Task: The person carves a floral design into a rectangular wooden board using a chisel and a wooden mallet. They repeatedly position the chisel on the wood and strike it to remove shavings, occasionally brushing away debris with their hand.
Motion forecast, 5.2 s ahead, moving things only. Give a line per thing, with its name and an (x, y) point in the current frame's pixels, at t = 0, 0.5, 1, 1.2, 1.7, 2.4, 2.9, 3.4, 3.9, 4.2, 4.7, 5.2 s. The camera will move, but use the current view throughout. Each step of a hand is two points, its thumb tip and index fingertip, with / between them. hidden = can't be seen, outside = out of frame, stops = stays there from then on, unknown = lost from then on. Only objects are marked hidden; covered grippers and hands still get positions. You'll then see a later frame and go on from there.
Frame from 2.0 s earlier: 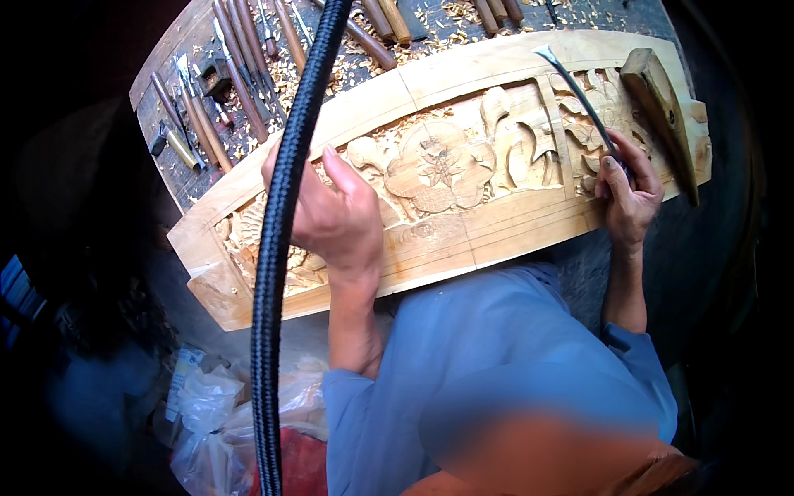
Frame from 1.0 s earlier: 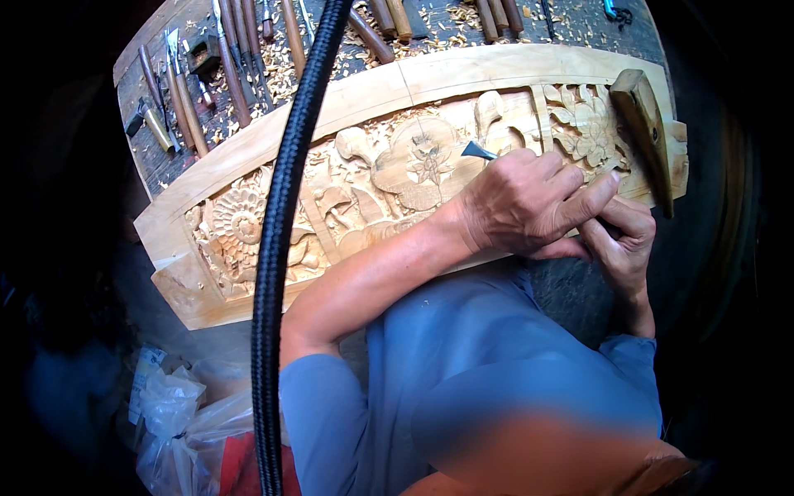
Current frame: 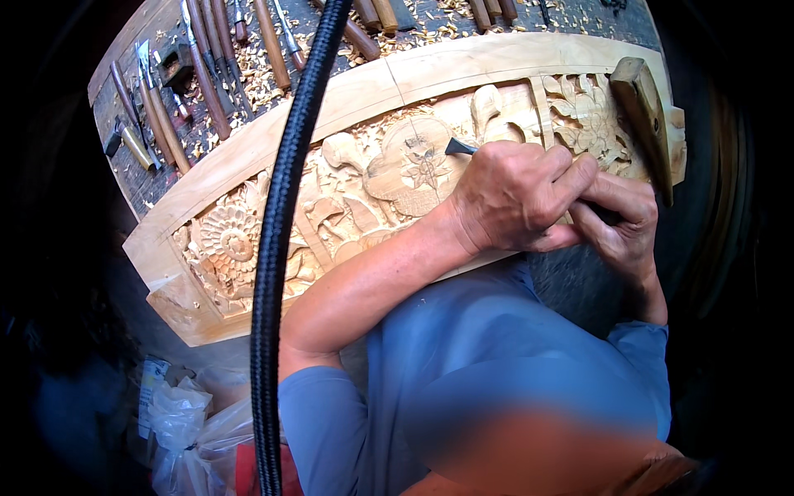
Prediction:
dark gouge with flared blade: (527, 177) (525, 176) (524, 173) (525, 170) (523, 166) (528, 163) (534, 175) (530, 171) (531, 169) (529, 169) (524, 166) (523, 159)
left hand: (578, 211)/(586, 166) (575, 214)/(571, 167) (570, 203)/(561, 170) (571, 204)/(562, 169) (571, 199)/(563, 162) (595, 209)/(550, 176) (602, 207)/(590, 148) (573, 201)/(604, 140) (576, 200)/(596, 142) (574, 199)/(592, 139) (580, 189)/(583, 137) (572, 182)/(568, 145)
right hand: (575, 202)/(568, 186) (568, 199)/(565, 183) (572, 195)/(562, 177) (573, 193)/(562, 176) (573, 187)/(561, 173) (729, 244)/(624, 120) (638, 207)/(614, 152) (579, 208)/(573, 187) (580, 200)/(578, 186) (577, 197)/(575, 185) (574, 186)/(568, 177) (574, 178)/(568, 167)

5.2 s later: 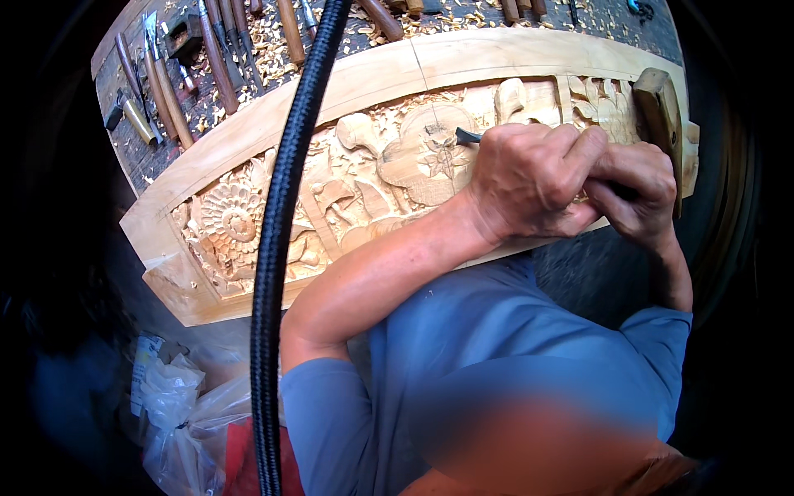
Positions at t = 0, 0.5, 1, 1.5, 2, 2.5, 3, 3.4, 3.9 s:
dark gouge with flared blade: (541, 157) (546, 173) (581, 121) (568, 117) (556, 163) (532, 195) (526, 195) (522, 198) (534, 199)
left hand: (588, 185)/(589, 148) (599, 184)/(622, 157) (496, 150)/(484, 123) (408, 150)/(399, 144) (549, 258)/(557, 232) (586, 279)/(590, 208) (577, 281)/(578, 204) (577, 276)/(572, 203) (576, 291)/(589, 217)
right hand: (590, 182)/(586, 171) (603, 204)/(604, 189) (605, 162)/(605, 139) (597, 157)/(595, 132) (586, 199)/(586, 177) (568, 224)/(570, 214) (564, 230)/(566, 220) (542, 252)/(558, 229) (570, 238)/(567, 227)

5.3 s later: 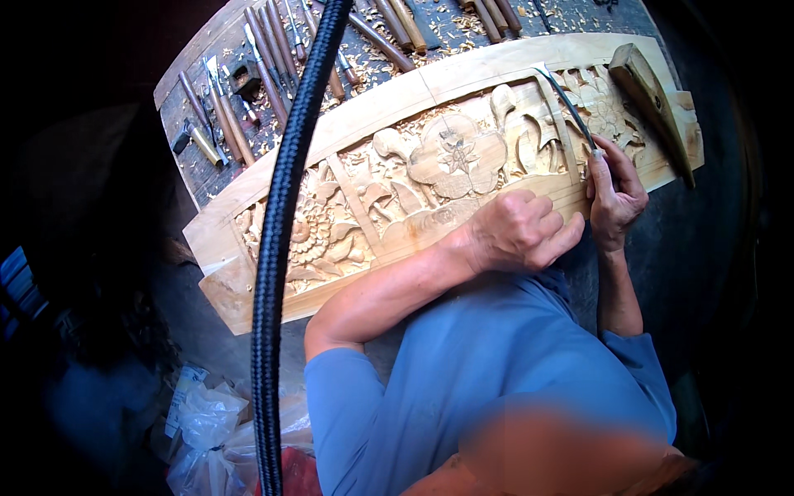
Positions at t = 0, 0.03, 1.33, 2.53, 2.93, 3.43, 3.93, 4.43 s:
dark gouge with flared blade: (579, 122) (579, 122) (353, 20) (443, 5) stops
wooden mallet: (650, 103) (650, 103) (650, 103) (638, 92) (671, 123) (574, 151) (573, 154) (570, 144)
left hand: (554, 236)/(566, 219) (554, 235)/(566, 219) outside (194, 149)/(193, 146) (227, 148)/(222, 145) (246, 103)/(244, 106) (239, 105)/(236, 107) (288, 91)/(276, 98)
right hand: (595, 155)/(596, 134) (594, 155)/(595, 134) (562, 171)/(564, 156) (639, 108)/(655, 83) (695, 131)/(655, 104) (572, 183)/(568, 145) stops

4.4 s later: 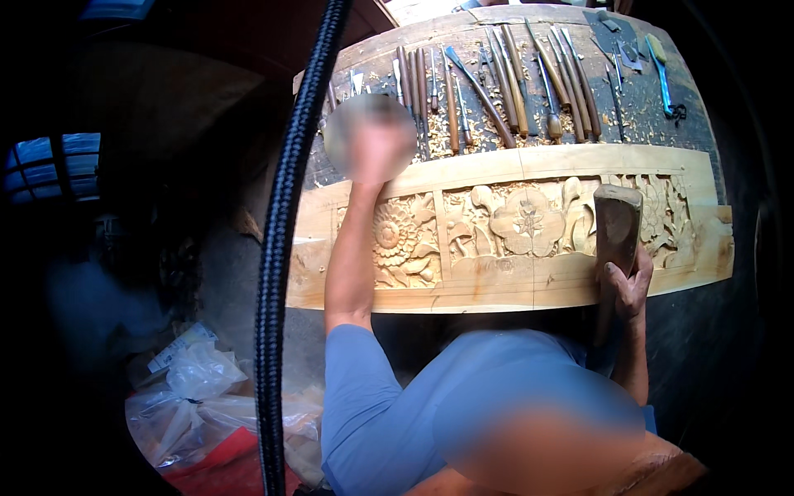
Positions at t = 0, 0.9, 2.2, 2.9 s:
chisel with long brown wooden handle: (395, 120) (375, 109) (343, 66) (445, 232)
left hand: (414, 129)/(401, 130) (365, 105)/(373, 94) (364, 75)/(362, 75) (496, 225)/(485, 213)

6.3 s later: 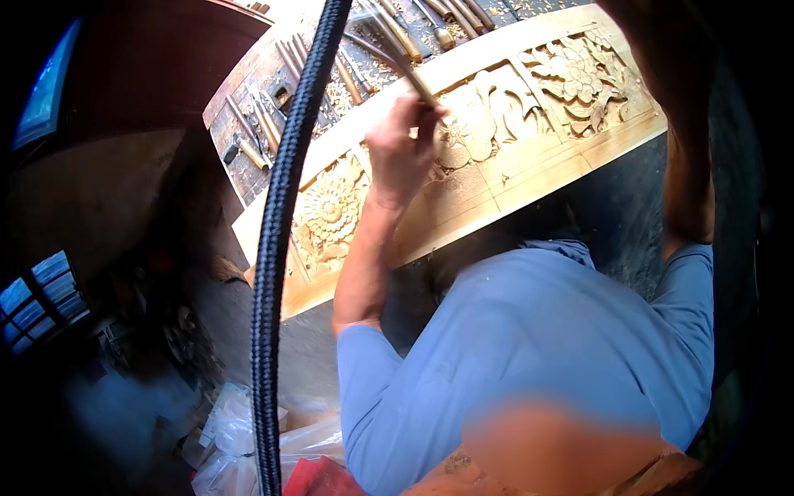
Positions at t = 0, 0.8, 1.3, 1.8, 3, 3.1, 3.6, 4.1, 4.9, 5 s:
wooden mallet: hidden (627, 80) (618, 69) (521, 14) (640, 83) (636, 85) (617, 93) (611, 91) (605, 93) (603, 92)
chisel with long brown wooden handle: (407, 72) (397, 87) (425, 69) (467, 75) (343, 76) (356, 75) (384, 74) (420, 69) (435, 70) (445, 73)
left hand: (432, 104)/(422, 98) (432, 119)/(429, 113) (449, 114)/(441, 105) (459, 117)/(452, 102) (402, 108)/(391, 92) (414, 113)/(405, 93) (426, 115)/(419, 99) (435, 115)/(431, 99) stops

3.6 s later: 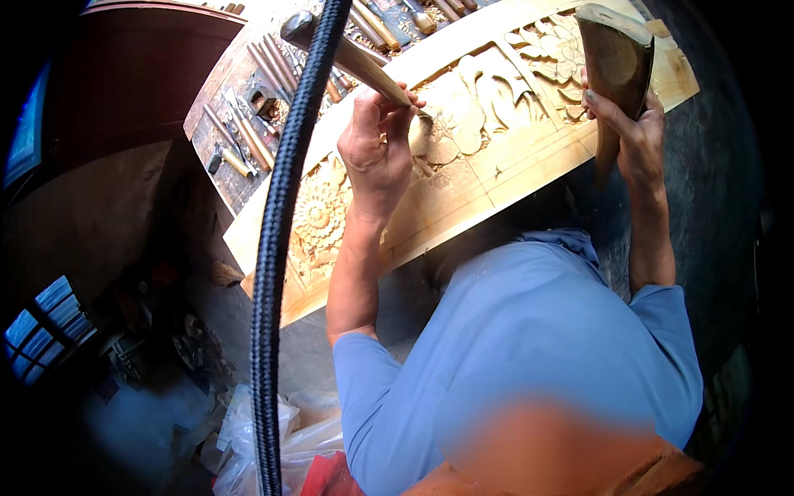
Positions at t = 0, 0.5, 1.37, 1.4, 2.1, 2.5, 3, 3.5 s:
wooden mallet: (615, 74) (609, 72) (603, 74) (600, 73) (529, 32) (524, 5) (665, 43) (614, 66)
chisel with long brown wooden handle: (362, 67) (399, 59) (416, 58) (427, 61) (462, 87) (470, 80) (331, 61) (397, 67)
left hand: (411, 107)/(401, 91) (420, 107)/(413, 90) (421, 109)/(418, 87) (422, 109)/(419, 87) (437, 109)/(436, 87) (439, 109)/(441, 83) (390, 91)/(373, 73) (423, 111)/(410, 92)
right hand: (589, 96)/(590, 75) (583, 98)/(582, 75) (579, 105)/(582, 79) (577, 107)/(582, 80) (541, 40)/outside (564, 25)/outside (605, 49)/(644, 19) (586, 93)/(614, 67)

